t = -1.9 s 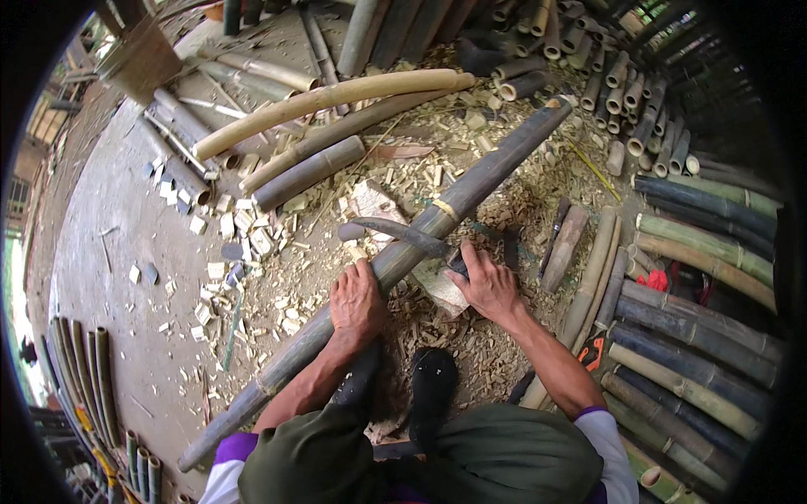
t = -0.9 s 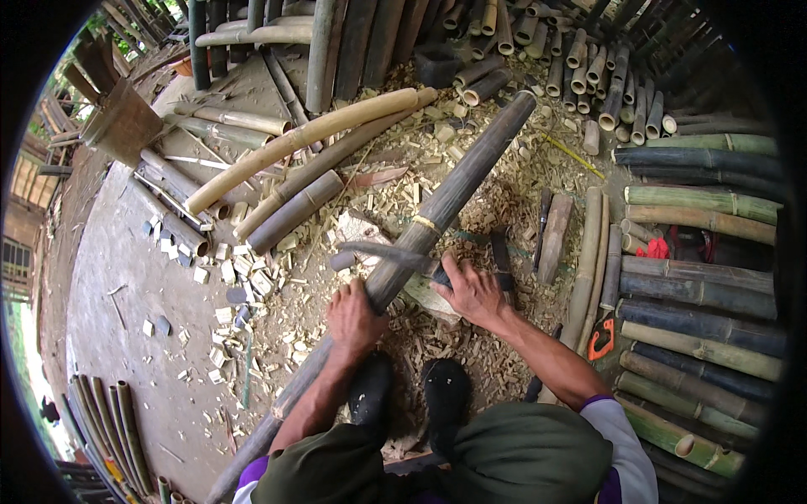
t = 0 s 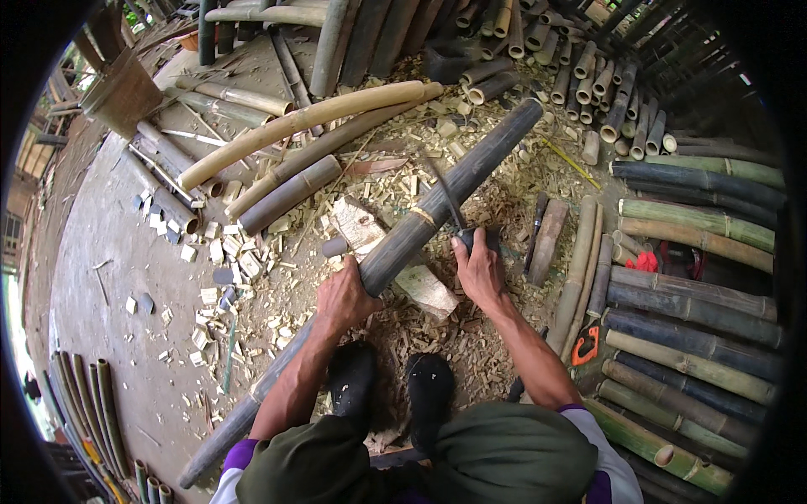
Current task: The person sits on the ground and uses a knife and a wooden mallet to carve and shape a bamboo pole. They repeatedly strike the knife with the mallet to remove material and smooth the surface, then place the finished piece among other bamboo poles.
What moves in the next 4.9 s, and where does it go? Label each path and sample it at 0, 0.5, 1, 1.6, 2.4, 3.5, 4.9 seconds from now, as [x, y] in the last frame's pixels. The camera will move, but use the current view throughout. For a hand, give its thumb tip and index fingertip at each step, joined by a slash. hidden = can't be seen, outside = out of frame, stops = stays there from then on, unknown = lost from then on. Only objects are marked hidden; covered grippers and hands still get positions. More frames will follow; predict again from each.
long knife with black wrapped handle: [454, 210] [452, 212] [451, 221] [427, 260] [441, 233] [446, 219] [494, 255]
right hand: [451, 246]/[461, 246] [442, 254]/[458, 248] [443, 256]/[460, 239] [433, 267]/[448, 262] [444, 252]/[457, 250] [442, 259]/[452, 252] [460, 286]/[463, 285]

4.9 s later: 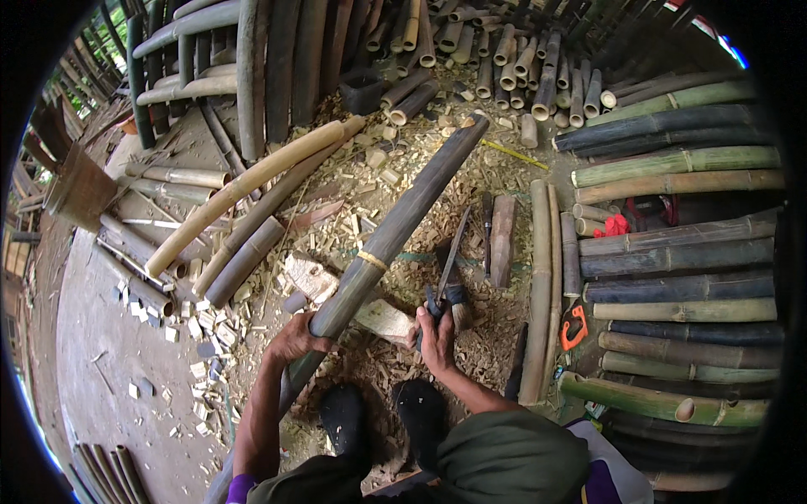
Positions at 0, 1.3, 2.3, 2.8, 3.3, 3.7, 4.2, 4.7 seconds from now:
long dark bamboo pole with cut holes: [344, 300] [373, 280] [353, 309] [337, 306] [354, 268] [360, 258] [361, 279] [368, 260]
long knife with black wrapped handle: [446, 270] [457, 275] [400, 236] [441, 189] [428, 189] [449, 154] [456, 170] [406, 262]
left hand: [334, 348]/[328, 324] [379, 309]/[354, 283] [282, 440]/[264, 421] [288, 402]/[274, 390] [284, 409]/[267, 391] [310, 381]/[292, 365] [335, 366]/[311, 352] [329, 381]/[303, 364]
right hand: [420, 310]/[424, 306] [437, 299]/[442, 290] [391, 278]/[387, 267] [434, 209]/[424, 205] [419, 213]/[410, 209] [440, 165]/[431, 167] [442, 198]/[438, 194] [415, 276]/[408, 285]

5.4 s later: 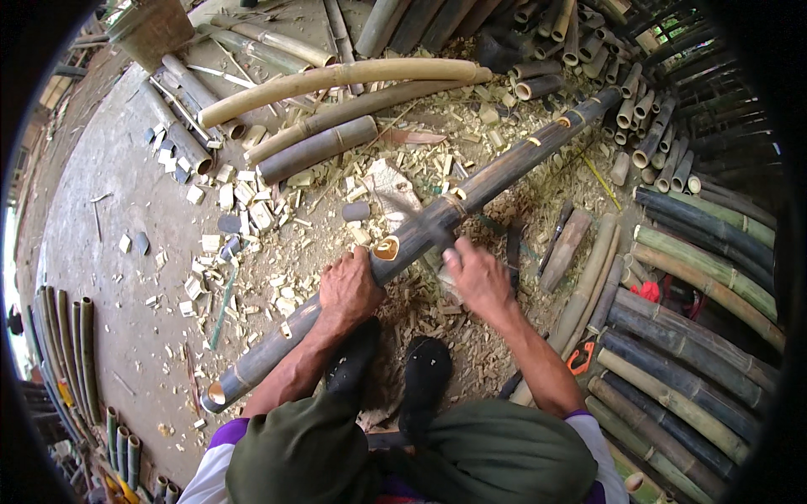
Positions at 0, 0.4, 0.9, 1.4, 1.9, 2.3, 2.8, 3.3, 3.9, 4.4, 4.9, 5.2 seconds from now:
long dark bamboo pole with cut holes: [454, 205] [441, 217] [460, 205] [455, 201] [462, 197] [461, 196] [463, 195] [465, 198] [466, 195] [462, 195] [471, 192] [465, 197]
long knife with black wrapped handle: [431, 229] [454, 221] [462, 218] [435, 207] [476, 203] [445, 208] [443, 215] [459, 213] [434, 226] [435, 226] [430, 226] [461, 218]
right hand: [462, 242]/[471, 250] [475, 234]/[484, 241] [464, 234]/[473, 243] [455, 240]/[464, 245] [484, 220]/[489, 234] [469, 230]/[479, 235] [458, 239]/[467, 244] [471, 224]/[476, 234] [457, 243]/[468, 242] [462, 241]/[471, 248] [464, 233]/[474, 243] [468, 238]/[476, 246]

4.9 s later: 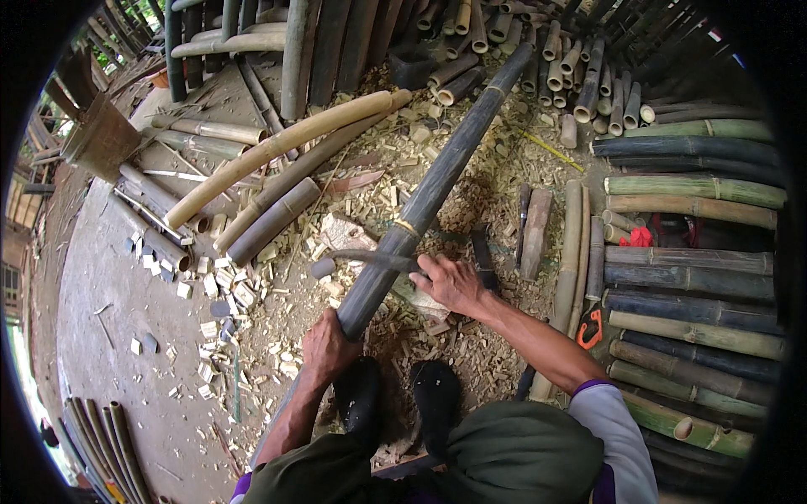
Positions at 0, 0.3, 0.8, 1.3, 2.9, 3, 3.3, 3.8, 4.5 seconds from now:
long dark bamboo pole with cut holes: [417, 215] [413, 222] [412, 218] [413, 217] [470, 163] [465, 161] [447, 158] [430, 191] [407, 224]
long knife with black wrapped handle: [388, 261] [415, 243] [403, 256] [383, 271] [519, 139] [513, 138] [501, 144] [478, 209] [366, 308]
left hand: [356, 337]/[334, 326] [358, 344]/[338, 325] [356, 344]/[342, 321] [349, 342]/[349, 321] [369, 345]/[343, 331] [374, 337]/[349, 322] [390, 300]/[361, 292] [373, 336]/[341, 316] [351, 365]/[324, 352]
right hand: [421, 256]/[435, 262] [426, 259]/[439, 264] [422, 260]/[433, 261] [416, 271]/[431, 269] [489, 124]/[488, 136] [493, 122]/[490, 132] [472, 147]/[474, 152] [451, 222]/[450, 225] [387, 346]/[394, 324]

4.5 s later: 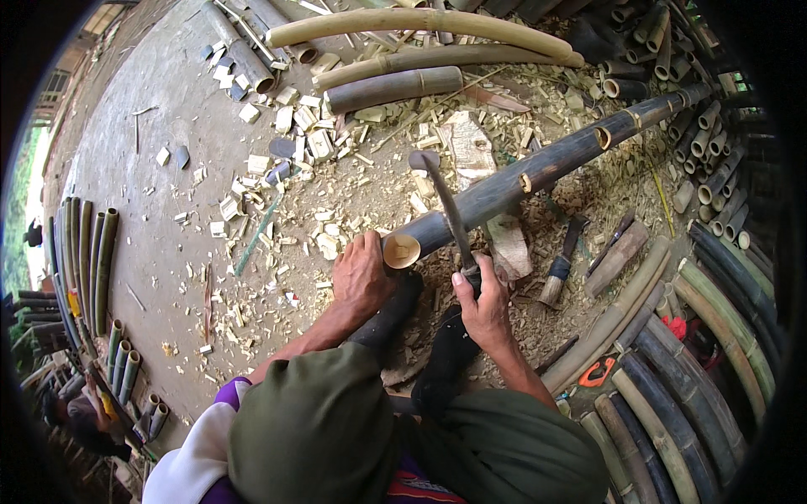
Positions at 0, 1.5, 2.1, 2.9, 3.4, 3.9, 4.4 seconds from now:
long dark bamboo pole with cut holes: [536, 171] [565, 161] [563, 160] [558, 159] [559, 165] [561, 165] [565, 161]
long knife with black wrapped handle: [455, 224] [499, 208] [424, 239] [446, 229] [456, 227] [469, 217] [477, 265]
left hand: [396, 271]/[378, 242] [393, 277]/[395, 260] [390, 267]/[377, 245] [384, 280]/[387, 261] [390, 273]/[370, 248] [385, 282]/[384, 258] [384, 281]/[394, 261]
right hand: [456, 275]/[471, 256] [481, 252]/[491, 251] [448, 268]/[463, 256] [451, 262]/[468, 257] [451, 260]/[467, 253] [450, 261]/[468, 259] [454, 271]/[474, 252]

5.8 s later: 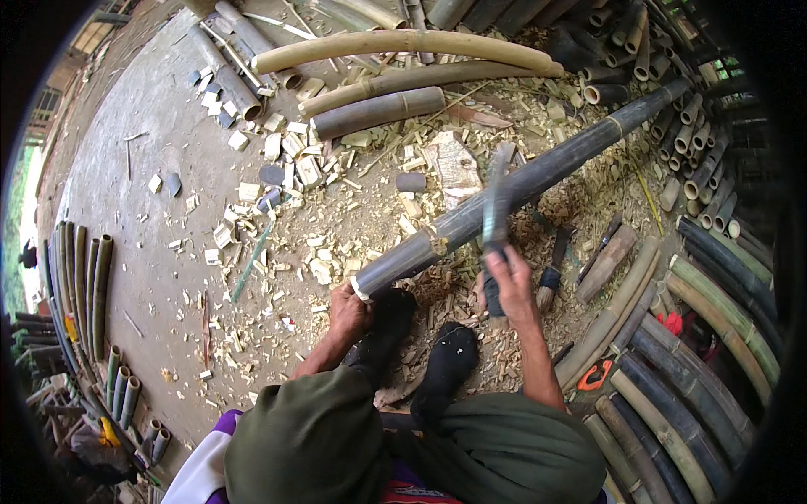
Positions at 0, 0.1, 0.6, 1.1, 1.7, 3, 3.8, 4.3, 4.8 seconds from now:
long knife with black wrapped handle: [496, 227] [489, 232] [468, 231] [480, 233] [524, 231] [452, 262] [407, 259] [415, 254] [414, 252]
right hand: [485, 256]/[479, 263] [476, 261]/[473, 266] [467, 265]/[463, 268] [475, 259]/[473, 268] [514, 244]/[503, 255] [448, 286]/[459, 283] [431, 281]/[451, 279] stops

